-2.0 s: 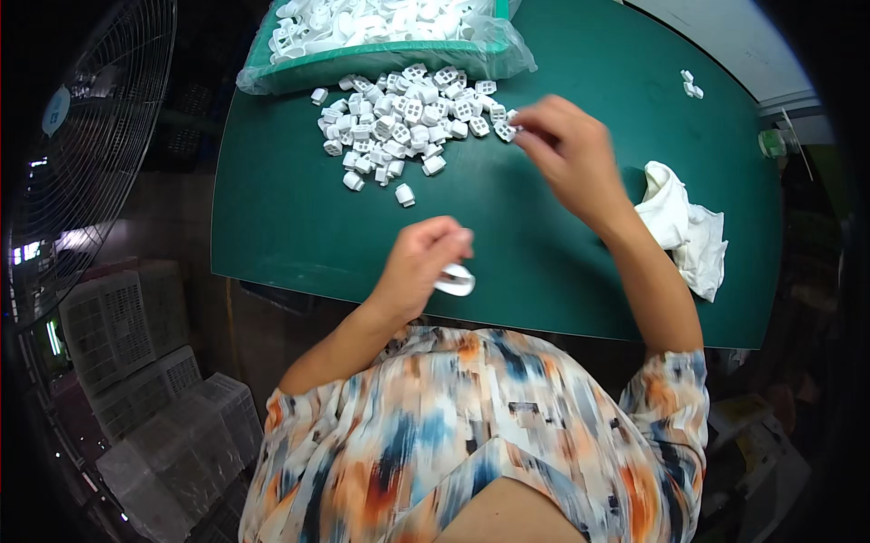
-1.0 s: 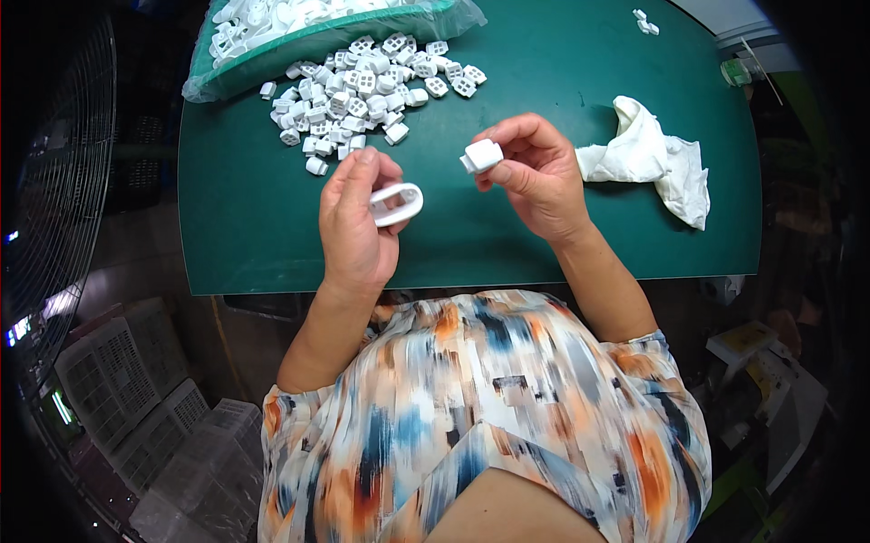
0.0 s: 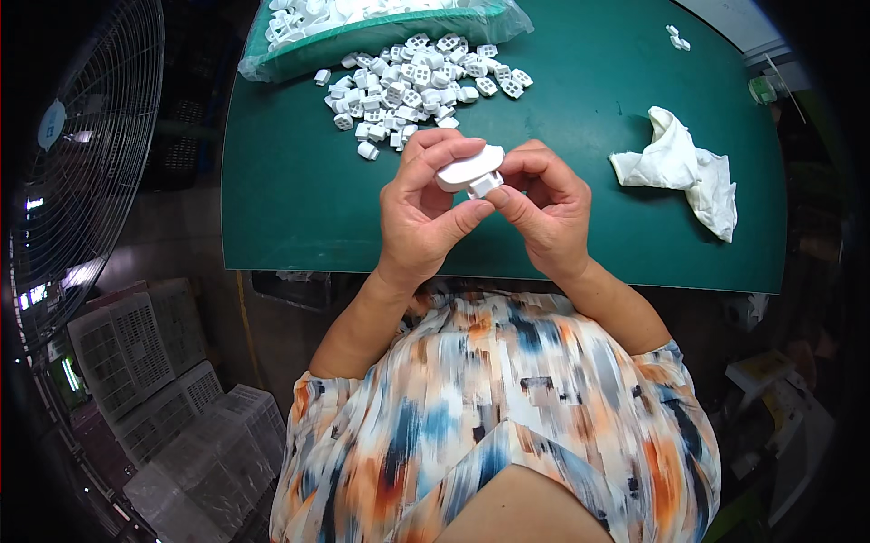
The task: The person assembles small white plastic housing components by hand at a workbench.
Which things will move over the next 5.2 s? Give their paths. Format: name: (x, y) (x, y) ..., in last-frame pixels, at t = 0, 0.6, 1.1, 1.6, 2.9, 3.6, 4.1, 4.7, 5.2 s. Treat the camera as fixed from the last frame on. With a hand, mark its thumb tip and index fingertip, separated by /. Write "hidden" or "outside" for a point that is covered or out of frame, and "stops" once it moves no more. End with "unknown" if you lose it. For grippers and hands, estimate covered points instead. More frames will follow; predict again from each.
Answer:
white oval plastic housing: (469, 167) (485, 185) (498, 231) (500, 250) (488, 218) (473, 182) (466, 215) hidden hidden
small white plastic insert: (484, 186) (492, 205) (500, 224) (501, 242) (484, 199) (470, 167) hidden hidden hidden
left hand: (490, 209)/(473, 147) (487, 205)/(476, 167) (493, 233)/(503, 242) (493, 243)/(498, 262) (468, 215)/(469, 217) (458, 184)/(450, 188) (435, 228)/(432, 230) (273, 281)/(258, 279) (264, 83)/(263, 77)
right hand: (487, 194)/(496, 173) (491, 198)/(506, 179) (512, 224)/(525, 209) (516, 242)/(533, 234) (510, 215)/(505, 206) (500, 182)/(490, 178) (482, 204)/(467, 206) (437, 244)/(424, 239) (450, 238)/(447, 230)

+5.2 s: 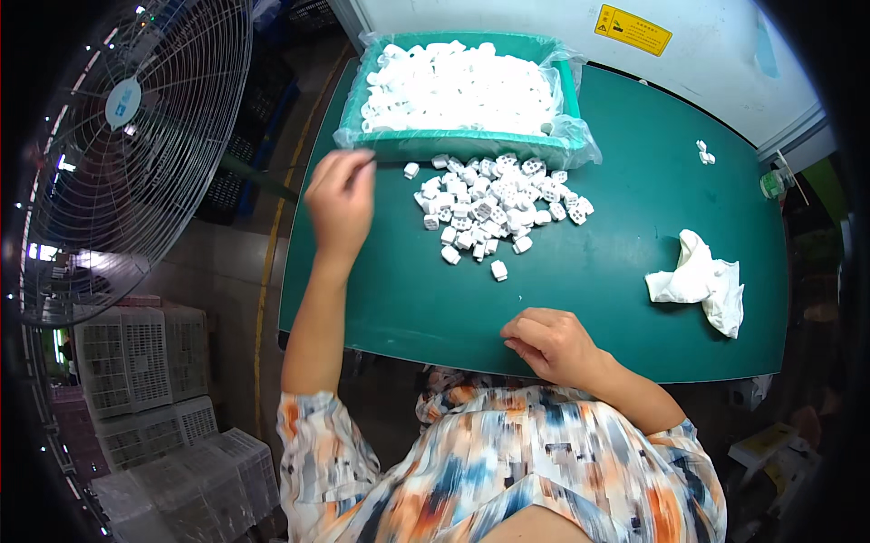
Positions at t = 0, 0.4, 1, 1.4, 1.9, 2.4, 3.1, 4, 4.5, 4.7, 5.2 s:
white oval plastic housing: hidden hidden (495, 231) (522, 281) (521, 310) (468, 301) (459, 287) (529, 285) (548, 306) (555, 312) (570, 361)
small white plastic insert: hidden hidden hidden hidden hidden hidden (521, 232) (532, 300) (547, 317) (553, 325) (571, 347)
left hand: (358, 166)/(359, 160) (435, 105)/(429, 93) (464, 223)/(488, 201) (508, 292)/(509, 268) (500, 312)/(497, 291) (459, 307)/(455, 288) (440, 294)/(440, 276) (503, 289)/(509, 267) (528, 306)/(535, 284) (551, 329)/(543, 292) (544, 348)/(563, 336)
right hand: (513, 343)/(513, 337) (559, 321)/(560, 316) (568, 273)/(561, 243) (533, 305)/(525, 257) (539, 322)/(515, 295) (538, 239)/(538, 237) (529, 241)/(534, 232) (535, 306)/(541, 291) (553, 311)/(566, 304) (560, 316)/(576, 308) (579, 357)/(592, 350)

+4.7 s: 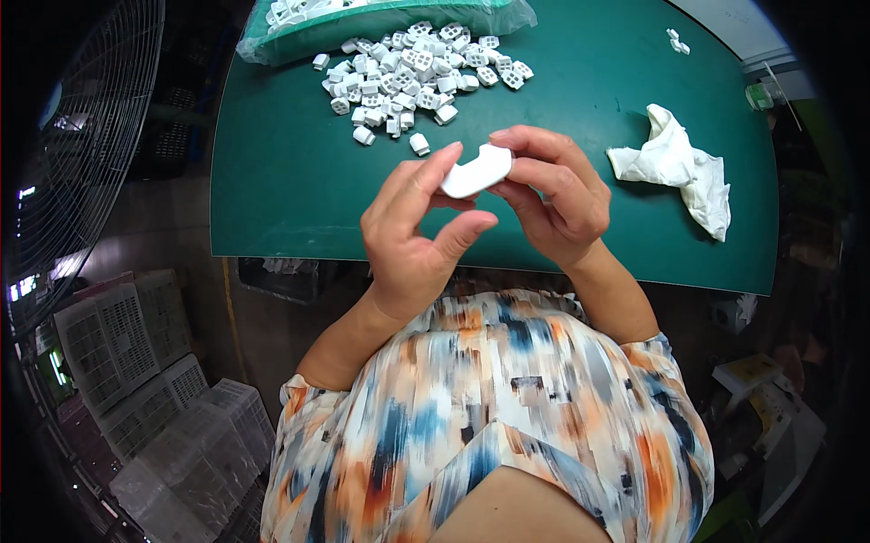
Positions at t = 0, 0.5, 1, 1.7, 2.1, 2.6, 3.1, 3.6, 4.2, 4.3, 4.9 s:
white oval plastic housing: (477, 172) (498, 231) (503, 243) (504, 248) (501, 242) (484, 193) (479, 184) (474, 162) (352, 243) (324, 252) hidden
small white plastic insert: (477, 189) (497, 212) (505, 227) (504, 221) (503, 218) (481, 171) (477, 165) (472, 148) hidden hidden hidden
left hand: (473, 193)/(459, 148) (466, 218)/(477, 192) (488, 236)/(489, 211) (477, 242)/(490, 211) (467, 227)/(484, 193) (462, 187)/(451, 187) (462, 178)/(452, 181) (450, 165)/(447, 170) (338, 247)/(331, 243) (314, 261)/(309, 254) (202, 139)/(195, 127)
right hand: (487, 179)/(503, 164) (514, 229)/(525, 213) (516, 238)/(533, 236) (520, 244)/(538, 248) (513, 231)/(534, 229) (509, 182)/(516, 176) (507, 182)/(510, 183) (501, 167)/(500, 168) (471, 208)/(460, 192) (473, 211)/(463, 195) (473, 218)/(472, 209)

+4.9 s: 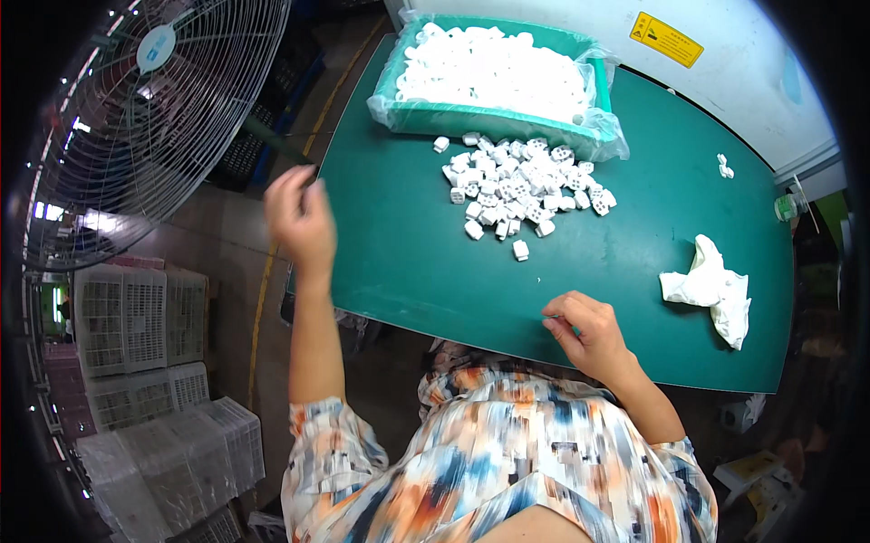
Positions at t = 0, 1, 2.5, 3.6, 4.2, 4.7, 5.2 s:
white oval plastic housing: hidden (534, 234) (491, 273) (566, 307) (561, 300) (577, 318) (587, 323)
left hand: (313, 182)/(310, 168) (502, 233)/(521, 234) (481, 279)/(475, 264) (544, 309)/(547, 286) (540, 305)/(539, 280) (559, 331)/(569, 303) (575, 338)/(579, 314)
right hand: (551, 321)/(553, 315) (579, 259)/(577, 233) (528, 227)/(542, 216) (584, 350)/(589, 354) (583, 337)/(600, 345) (583, 336)/(593, 332) (587, 333)/(603, 332)

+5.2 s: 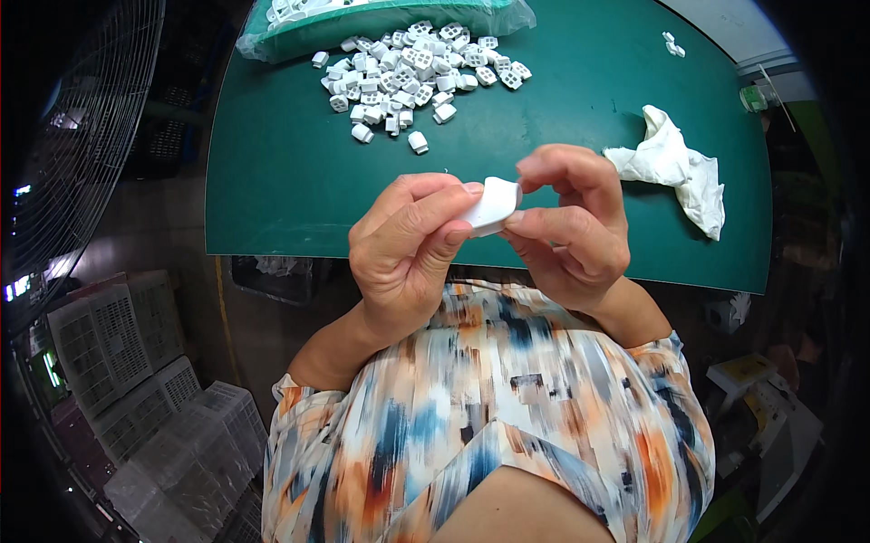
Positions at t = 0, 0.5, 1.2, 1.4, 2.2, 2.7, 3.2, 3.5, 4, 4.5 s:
white oval plastic housing: (489, 204) (486, 245) (493, 269) (492, 270) (495, 280) (496, 283) (473, 198) (484, 215) (474, 185) (475, 193)
small white plastic insert: (488, 228) (481, 229) (497, 258) (497, 258) (495, 273) (498, 273) (471, 179) (477, 196) (474, 186) (471, 179)
left hand: (473, 224)/(474, 192) (481, 242)/(468, 234) (486, 272)/(480, 274) (490, 273)/(485, 276) (481, 293)/(479, 291) (466, 280)/(471, 268) (465, 203)/(447, 191) (458, 215)/(459, 223) (449, 175)/(449, 180) (453, 190)/(449, 193)
right hand: (499, 219)/(514, 213) (505, 234)/(514, 217) (514, 272)/(519, 254) (511, 264)/(510, 248) (518, 277)/(524, 250) (512, 276)/(535, 267) (495, 196)/(500, 188) (500, 214)/(502, 213) (495, 182)/(497, 184) (496, 191)/(494, 192)

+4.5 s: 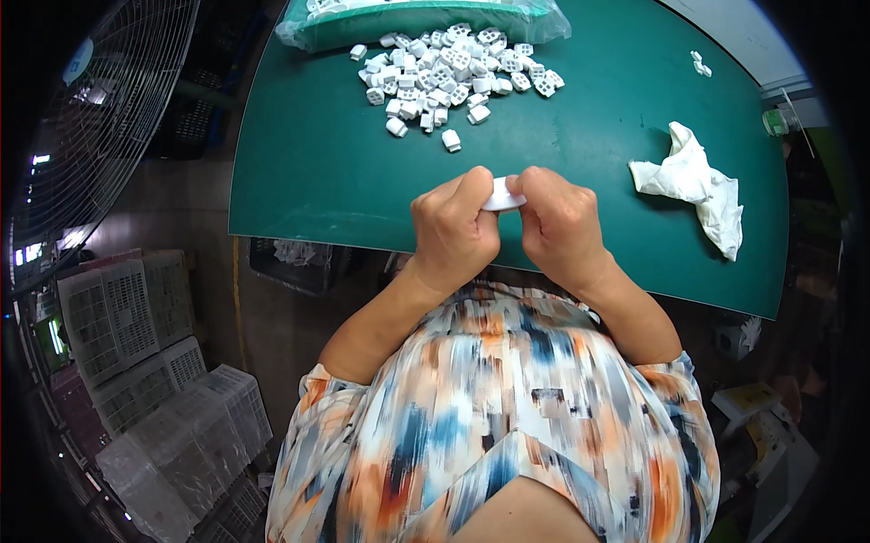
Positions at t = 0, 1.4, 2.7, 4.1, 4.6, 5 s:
white oval plastic housing: hidden hidden (468, 200) (447, 183) (453, 177) (483, 165)
small white plastic insert: (478, 114) (478, 114) (478, 114) (498, 189) (502, 171) (493, 187)
left hand: (482, 191)/(479, 193) outside (458, 195)/(451, 177) (435, 186)/(429, 163) (437, 177)/(428, 155) (466, 173)/(458, 148)
right hand: (524, 195)/(523, 195) (500, 218)/(497, 207) (494, 199)/(488, 180) (509, 200)/(502, 175) (513, 184)/(515, 171) (498, 193)/(508, 179)

